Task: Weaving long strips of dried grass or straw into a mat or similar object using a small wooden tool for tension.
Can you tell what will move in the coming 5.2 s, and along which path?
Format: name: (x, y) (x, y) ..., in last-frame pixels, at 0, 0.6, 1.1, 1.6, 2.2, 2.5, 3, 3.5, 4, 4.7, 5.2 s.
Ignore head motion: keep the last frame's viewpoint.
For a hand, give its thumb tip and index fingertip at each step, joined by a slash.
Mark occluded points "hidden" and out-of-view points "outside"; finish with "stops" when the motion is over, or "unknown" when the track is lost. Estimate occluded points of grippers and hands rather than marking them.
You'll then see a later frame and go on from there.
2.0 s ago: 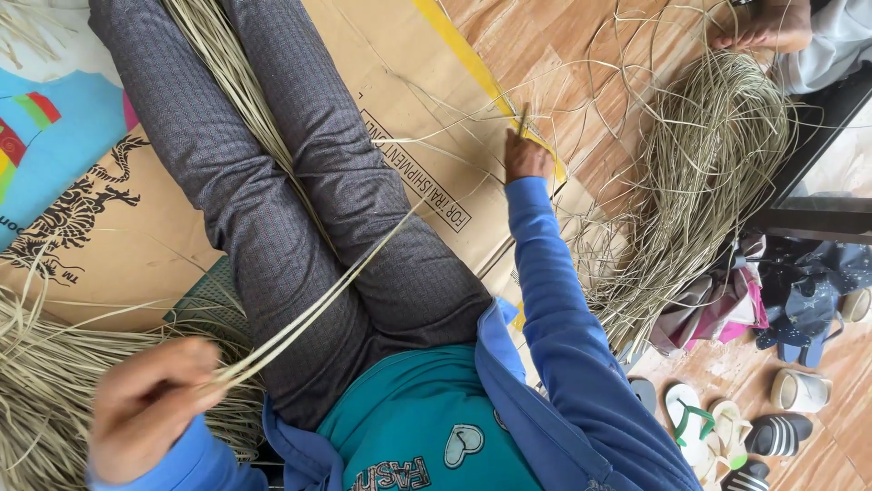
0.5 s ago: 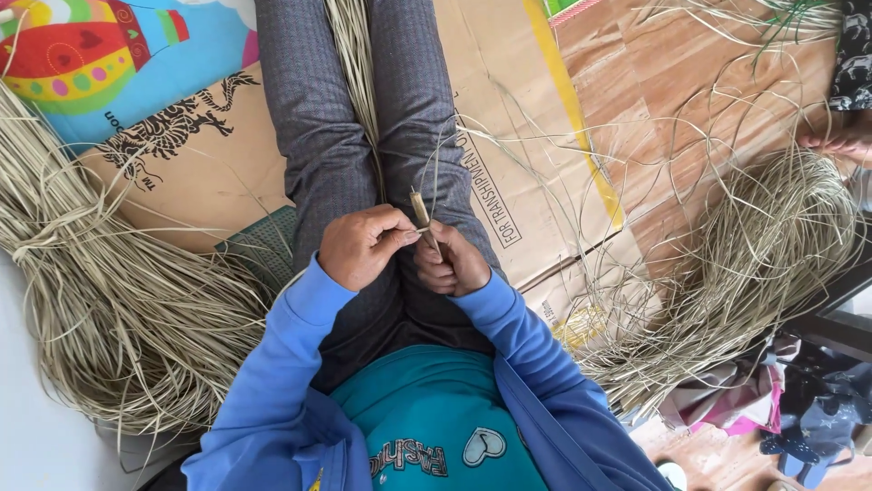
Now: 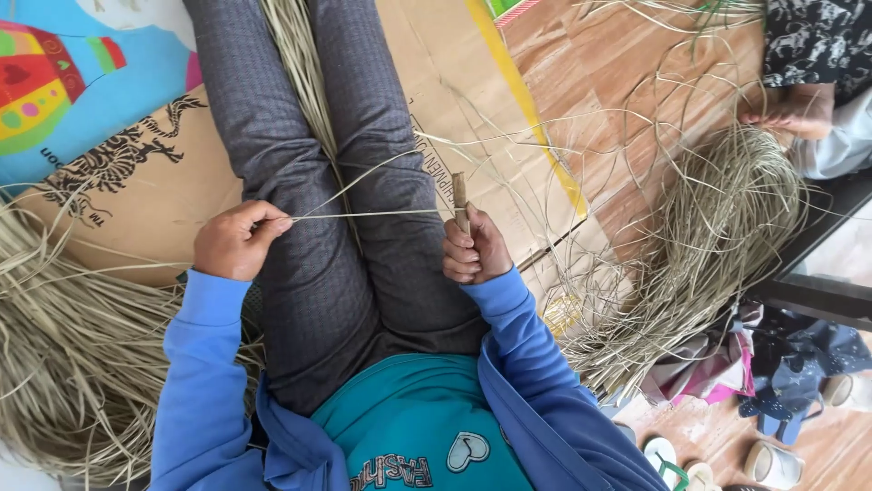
small flat wooden tool: (461, 207) (538, 192) (668, 185) (362, 223) (401, 207) (451, 201) (573, 182) (425, 210) (470, 183) (433, 202) (445, 202)
long dried grass strips: (357, 213) (368, 197) (337, 150) (368, 200) (361, 214) (367, 205) (352, 205) (385, 215) (366, 216) (379, 216) (383, 225)
left hand: (285, 225)/(282, 226) (241, 207)/(236, 205) (179, 204)/(170, 201) (350, 233)/(352, 235) (324, 221)/(320, 225) (302, 212)/(298, 217) (272, 213)/(264, 217) (366, 235)/(365, 242) (317, 237)/(314, 243) (353, 243)/(350, 246) (353, 248)/(350, 252)
right hand: (474, 203)/(474, 242) (548, 196)/(547, 228) (675, 186)/(676, 152) (378, 233)/(373, 265) (415, 203)/(424, 246) (465, 199)/(469, 239) (578, 188)/(573, 215) (397, 232)/(391, 234) (443, 184)/(435, 187) (411, 204)/(403, 218) (424, 198)/(416, 196)

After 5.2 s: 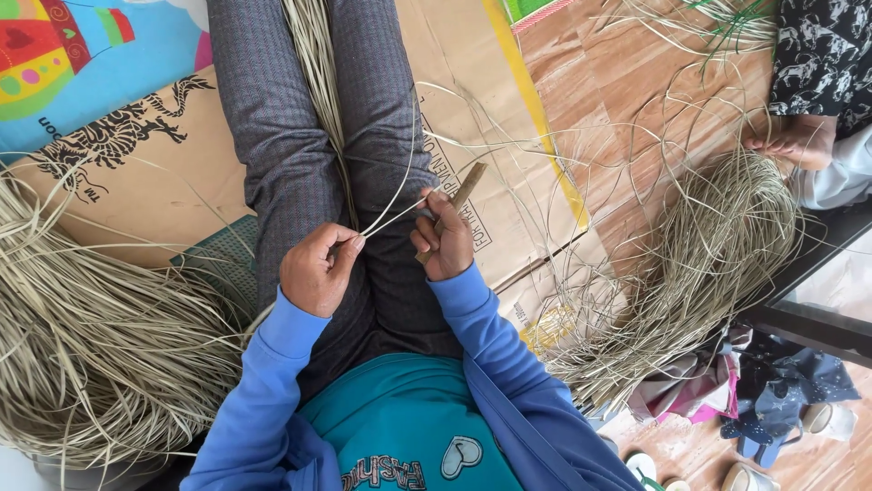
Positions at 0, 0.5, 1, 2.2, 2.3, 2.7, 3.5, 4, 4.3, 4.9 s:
small flat wooden tool: (456, 202) (464, 200) (475, 195) (389, 211) (385, 207) (452, 213) (422, 215) (403, 215) (388, 208) (483, 197)
long dried grass strips: (392, 218) (405, 220) (403, 227) (399, 205) (407, 201) (398, 211) (298, 108) (373, 168) (379, 196) (365, 197)
left hand: (361, 239)/(357, 242) (374, 249)/(369, 254) (367, 259)/(361, 266) (377, 227)/(374, 231) (379, 233)/(376, 236) (349, 221)/(345, 225) (232, 168)/(234, 173) (351, 209)/(351, 209) (362, 225)/(361, 224) (287, 199)/(285, 203)
right hand: (436, 195)/(428, 193) (446, 192)/(440, 189) (457, 183)/(456, 176) (401, 230)/(399, 243) (394, 221)/(391, 242) (460, 202)/(454, 233) (590, 200)/(585, 231) (408, 231)/(403, 244) (397, 224)/(396, 239) (498, 193)/(492, 229)

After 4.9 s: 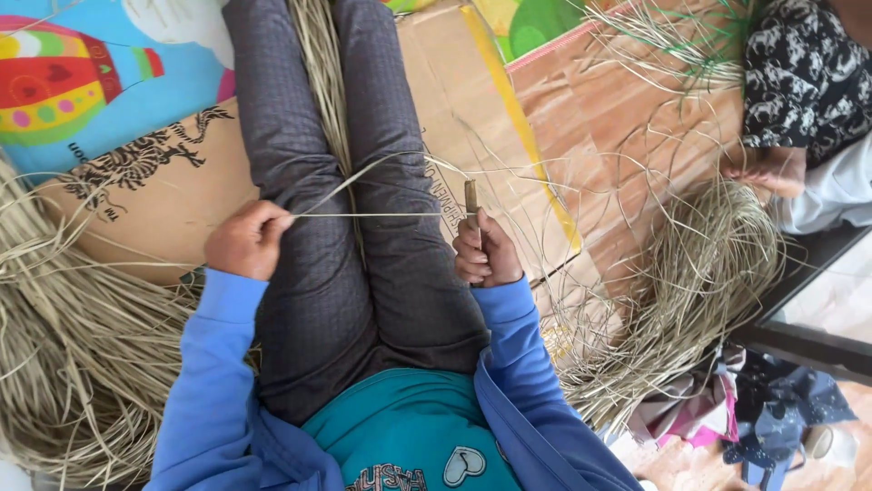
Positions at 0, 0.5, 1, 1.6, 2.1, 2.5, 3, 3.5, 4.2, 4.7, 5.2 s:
small flat wooden tool: (471, 211) (535, 207) (568, 219) (433, 220) (500, 215) (498, 216) (502, 234) (468, 235) (506, 217) (473, 235) (566, 269)
long dried grass strips: (361, 214) (359, 206) (290, 164) (382, 230) (351, 228) (353, 196) (453, 226) (458, 227) (456, 225) (458, 231) (417, 189)
left hand: (287, 217)/(286, 221) (240, 212)/(239, 210) (263, 210)/(260, 210) (362, 247)/(355, 251) (217, 267)/(213, 260) (156, 201)/(158, 161) (454, 230)/(446, 225) (458, 225)/(452, 226) (449, 227)/(443, 226) (446, 227)/(441, 226) (399, 198)/(391, 203)
right hand: (485, 207)/(481, 242) (544, 210)/(541, 236) (549, 226)/(528, 234) (415, 206)/(401, 206) (494, 194)/(488, 189) (482, 201)/(473, 199) (473, 223)/(463, 227) (470, 231)/(451, 234) (513, 217)/(487, 229) (489, 227)/(479, 264) (558, 269)/(557, 304)

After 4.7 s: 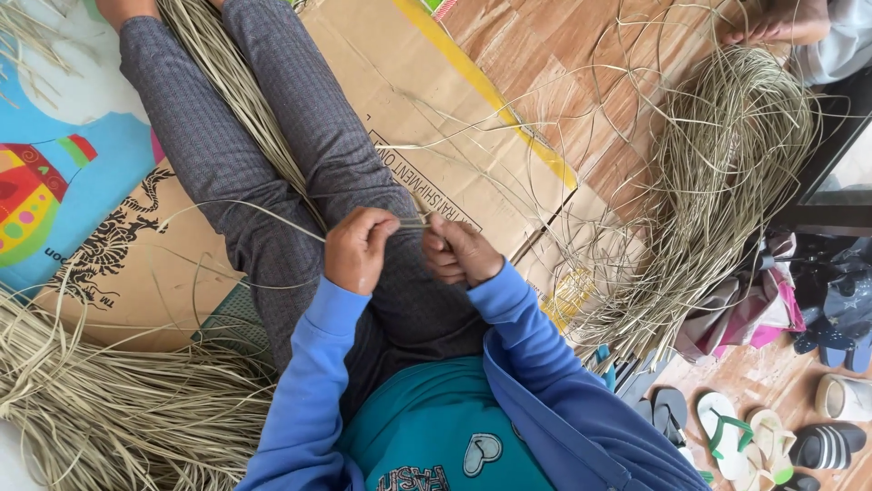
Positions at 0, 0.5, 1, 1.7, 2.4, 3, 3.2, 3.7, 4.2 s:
small flat wooden tool: (424, 222) (522, 229) (407, 219) (423, 207) (412, 224) (450, 256) (443, 244) (494, 182) (522, 208)
long dried grass strips: (410, 222) (362, 192) (412, 224) (412, 213) (405, 213) (410, 241) (387, 226) (433, 251) (433, 253)
left hand: (399, 222)/(395, 223) (346, 207)/(342, 214) (409, 229)/(409, 233) (396, 241)/(396, 233) (382, 236)/(382, 231) (404, 254)/(402, 253) (418, 259)/(420, 258) (418, 277)/(414, 275) (419, 266)/(416, 271)
right hand: (437, 210)/(442, 249) (512, 233)/(524, 268) (412, 229)/(419, 243) (419, 227)/(410, 218) (426, 232)/(430, 264) (453, 233)/(418, 236) (427, 238)/(427, 254) (489, 154)/(499, 177) (523, 185)/(497, 216)

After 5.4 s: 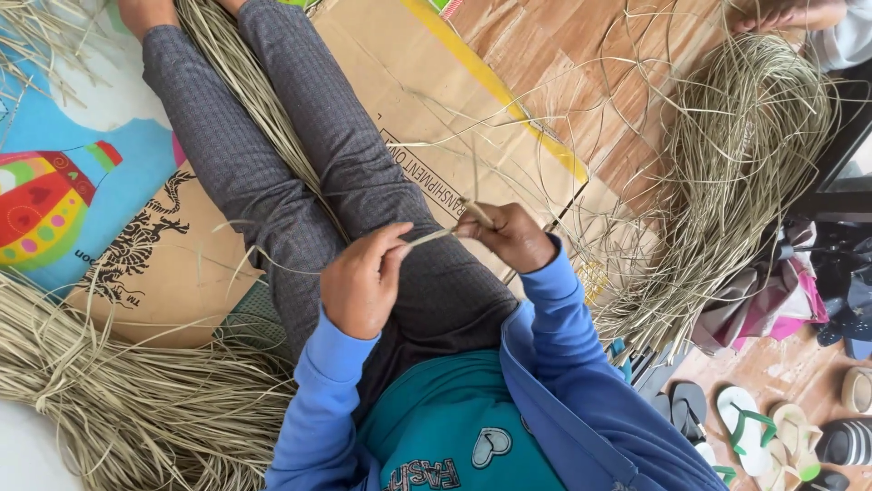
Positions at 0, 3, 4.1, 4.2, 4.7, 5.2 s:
small flat wooden tool: (480, 215) (513, 212) stops
long dried grass strips: (429, 237) (425, 152) (400, 203) (398, 214) (282, 240) (263, 207)
left hand: (405, 245)/(408, 228) (378, 214)/(391, 199) (394, 235)/(407, 242) (384, 233)/(395, 243) (101, 327)/(104, 329) (46, 263)/outside
right hand: (459, 232)/(458, 229) (407, 209)/(388, 207) (398, 213)/(394, 234) (381, 226)/(368, 226) (451, 168)/(435, 168) (461, 162)/(444, 158)

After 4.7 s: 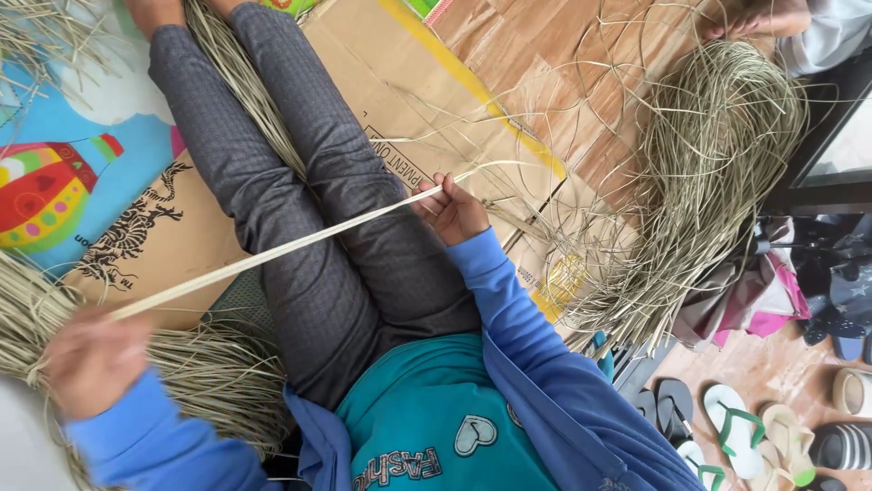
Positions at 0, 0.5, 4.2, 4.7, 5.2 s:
long dried grass strips: (286, 248) (268, 215) (367, 237) (359, 238) (330, 233)
left hand: (109, 333)/(112, 335) (55, 269)/outside unknown
right hand: (452, 177)/(437, 177) (462, 171)/(446, 167) (547, 169)/(539, 161) (563, 168)/(555, 161) (604, 153)/(601, 147)

